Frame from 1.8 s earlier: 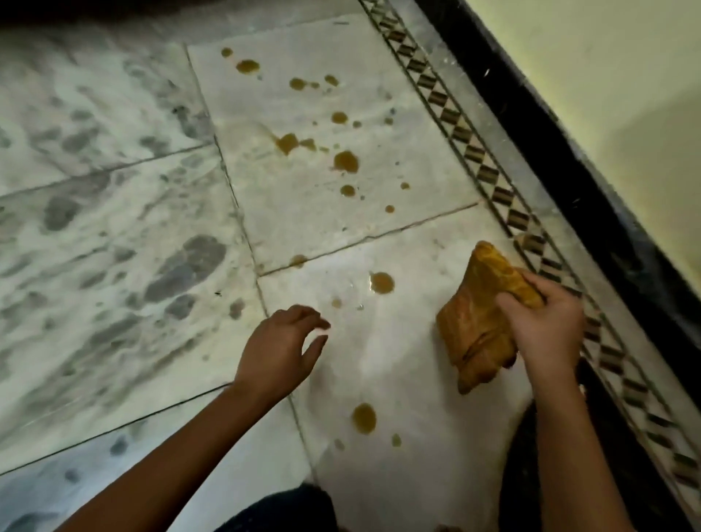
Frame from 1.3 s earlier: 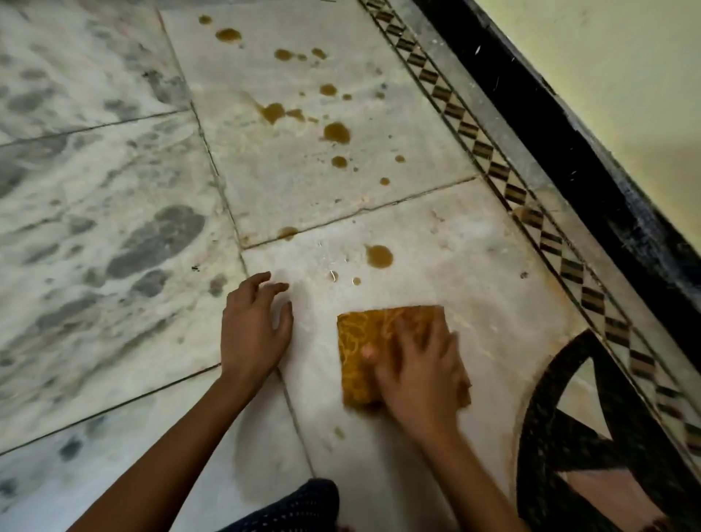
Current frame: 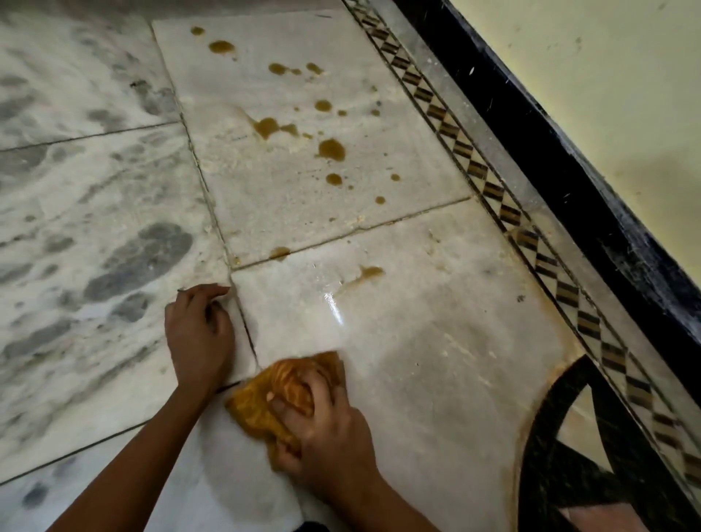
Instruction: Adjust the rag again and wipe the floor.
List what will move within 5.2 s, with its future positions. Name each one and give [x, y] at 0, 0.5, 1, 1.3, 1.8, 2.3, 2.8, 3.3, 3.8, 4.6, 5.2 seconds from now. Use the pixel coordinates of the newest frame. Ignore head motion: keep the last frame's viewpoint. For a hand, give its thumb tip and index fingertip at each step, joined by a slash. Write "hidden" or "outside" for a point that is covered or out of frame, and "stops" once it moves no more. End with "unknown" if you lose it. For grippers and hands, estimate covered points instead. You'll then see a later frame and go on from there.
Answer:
mustard-yellow rag: [287, 400] [489, 274] [254, 304] [318, 209] [259, 228] [482, 253] [461, 316] [321, 273] [519, 256] [468, 201] [375, 278]
left hand: [217, 306]/[228, 291] [214, 308]/[225, 291] [185, 295]/[192, 278] [203, 289]/[200, 272] [190, 292]/[182, 278] [256, 301]/[236, 274] [232, 255]/[229, 237] [244, 269]/[242, 246] [244, 275]/[245, 244] [243, 279]/[247, 255] [234, 272]/[213, 231]
right hand: [269, 446]/[265, 398] [472, 283]/[496, 281] [249, 339]/[254, 304] [312, 222]/[321, 203] [246, 246]/[243, 221] [448, 239]/[478, 233] [438, 346]/[444, 303] [309, 300]/[318, 274] [495, 256]/[509, 263] [449, 203]/[470, 201] [366, 318]/[353, 288]

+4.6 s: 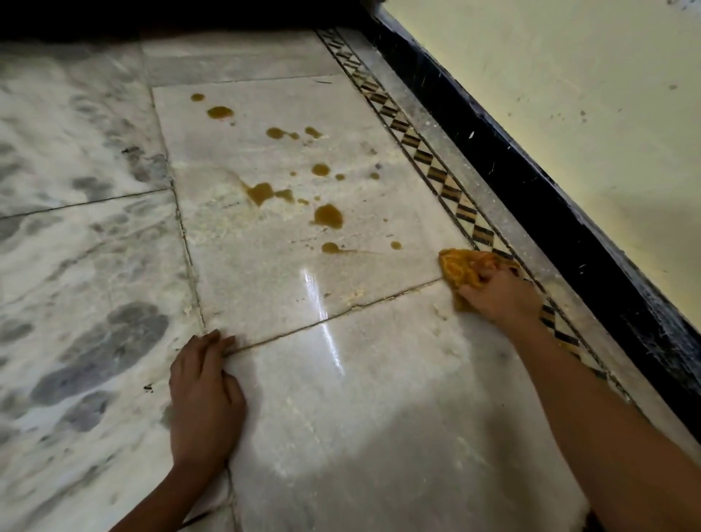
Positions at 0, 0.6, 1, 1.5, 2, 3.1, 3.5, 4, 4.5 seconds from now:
mustard-yellow rag: [473, 272] [374, 371] [330, 274] [445, 329] [206, 509] [341, 236] [316, 228] [328, 57] [269, 74]
left hand: [222, 374]/[229, 342] [212, 367]/[190, 319] [223, 363]/[197, 319] [233, 372]/[213, 323] [153, 351]/[146, 317] [163, 326]/[160, 273] [239, 321]/[210, 289] [345, 84]/[339, 88] [259, 55]/[284, 56]
right hand: [454, 276]/[475, 270] [364, 424]/[348, 382] [311, 300]/[316, 272] [412, 328]/[424, 318] outside [343, 256]/[327, 239] [301, 189]/[306, 193] outside outside/[284, 36]

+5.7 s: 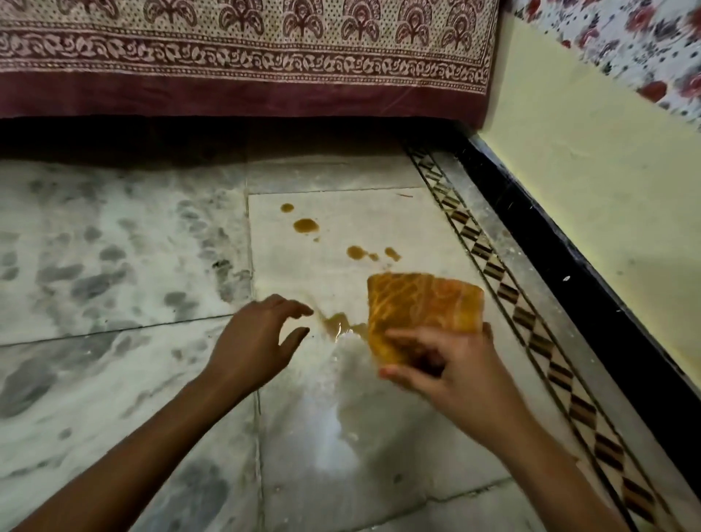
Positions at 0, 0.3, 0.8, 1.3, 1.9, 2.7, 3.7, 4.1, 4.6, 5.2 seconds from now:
mustard-yellow rag: [423, 316] [383, 382] [351, 433] [358, 417] [380, 394] [392, 388] [379, 306] [542, 346] [438, 320] [356, 362]
left hand: [312, 325]/[310, 309] [295, 358]/[301, 350] [282, 357]/[283, 341] [277, 359]/[282, 345] [293, 345]/[297, 323] [294, 343]/[295, 324] [285, 332]/[288, 318] [289, 326]/[287, 316] [285, 342]/[283, 320] [283, 330]/[276, 313]
right hand: [380, 359]/[378, 320] [349, 432]/[358, 390] [335, 491]/[335, 436] [333, 474]/[337, 422] [354, 449]/[367, 403] [373, 413]/[383, 382] [364, 327]/[374, 303] [504, 336]/[535, 338] [415, 334]/[429, 313] [325, 388]/[342, 346]

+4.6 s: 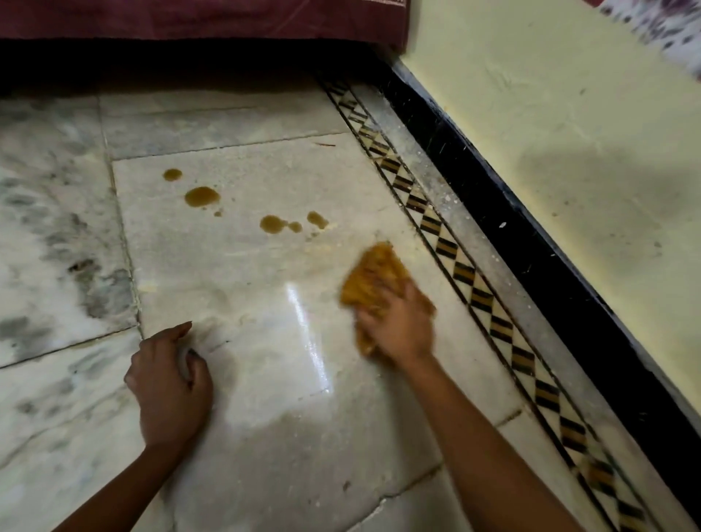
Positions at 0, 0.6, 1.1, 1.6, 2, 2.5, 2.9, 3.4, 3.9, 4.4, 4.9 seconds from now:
mustard-yellow rag: [381, 291] [288, 363] [510, 376] [178, 460] [403, 297] [129, 326] [420, 278] [260, 390] [144, 386] [162, 267] [305, 263]
left hand: [192, 356]/[187, 326] [182, 347]/[173, 322] [200, 340]/[186, 316] [94, 338]/[91, 313] [99, 370]/[104, 348] [51, 393]/[26, 340] [85, 378]/[84, 340] [43, 378]/[31, 336] [44, 378]/[26, 342] [32, 376]/[13, 338] [108, 349]/[100, 314]
right hand: [356, 312]/[371, 283] [253, 404]/[268, 347] [477, 376]/[511, 353] outside/[158, 479] [383, 313]/[403, 293] [107, 369]/[99, 320] [392, 281]/[421, 276] [279, 456]/[236, 387] [131, 468]/[111, 397] [115, 309]/[130, 255] [262, 287]/[295, 246]

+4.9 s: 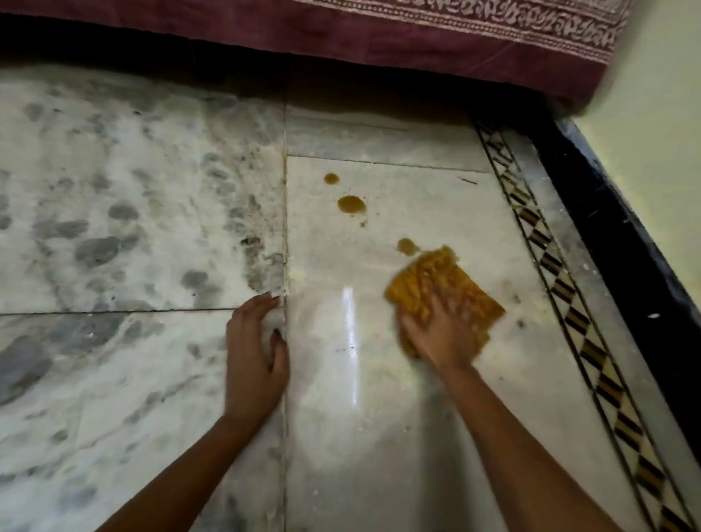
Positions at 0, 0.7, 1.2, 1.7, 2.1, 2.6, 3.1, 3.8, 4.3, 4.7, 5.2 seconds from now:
mustard-yellow rag: [441, 298] [485, 316] [571, 327] [561, 374] [386, 400] [374, 304] [416, 326] [362, 414] [615, 257] [637, 199] [439, 307]
left hand: [279, 329]/[278, 295] [333, 322]/[330, 289] [336, 322]/[334, 295] [347, 321]/[339, 296] [314, 320]/[317, 294] [262, 331]/[263, 301] [231, 361]/[219, 326] [224, 324]/[229, 294] [411, 307]/[401, 280] [405, 258]/[395, 243] [365, 235]/[362, 219]
right hand: [400, 310]/[429, 277] [444, 322]/[476, 290] [525, 315]/[565, 300] [534, 397]/[541, 357] [358, 457]/[357, 388] [335, 338]/[356, 301] [404, 373]/[395, 317] [386, 428]/[351, 406] [629, 221]/[574, 230] [615, 160]/[595, 150] [426, 332]/[424, 285]

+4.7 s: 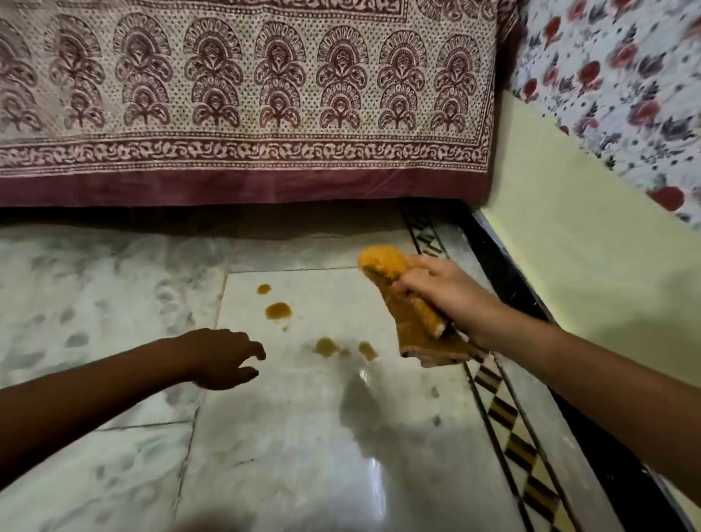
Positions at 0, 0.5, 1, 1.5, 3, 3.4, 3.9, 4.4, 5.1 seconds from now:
mustard-yellow rag: [414, 309] [331, 406] [310, 375] [313, 340] [405, 328] [267, 291] [340, 276] [361, 346] [355, 338]
left hand: [263, 367]/[270, 351] [272, 340]/[277, 324] [261, 333]/[270, 311] [258, 332]/[267, 308] [232, 318]/[233, 304] [218, 307]/[218, 293] [213, 307]/[217, 294] [209, 311]/[211, 294] [194, 317]/[199, 301]
right hand: [383, 283]/[379, 273] [313, 434]/[320, 384] [281, 402]/[305, 350] [286, 359]/[314, 320] [392, 341]/[410, 312] [249, 305]/[263, 276] [315, 276]/[346, 271] [350, 361]/[360, 327] [343, 350]/[359, 325]

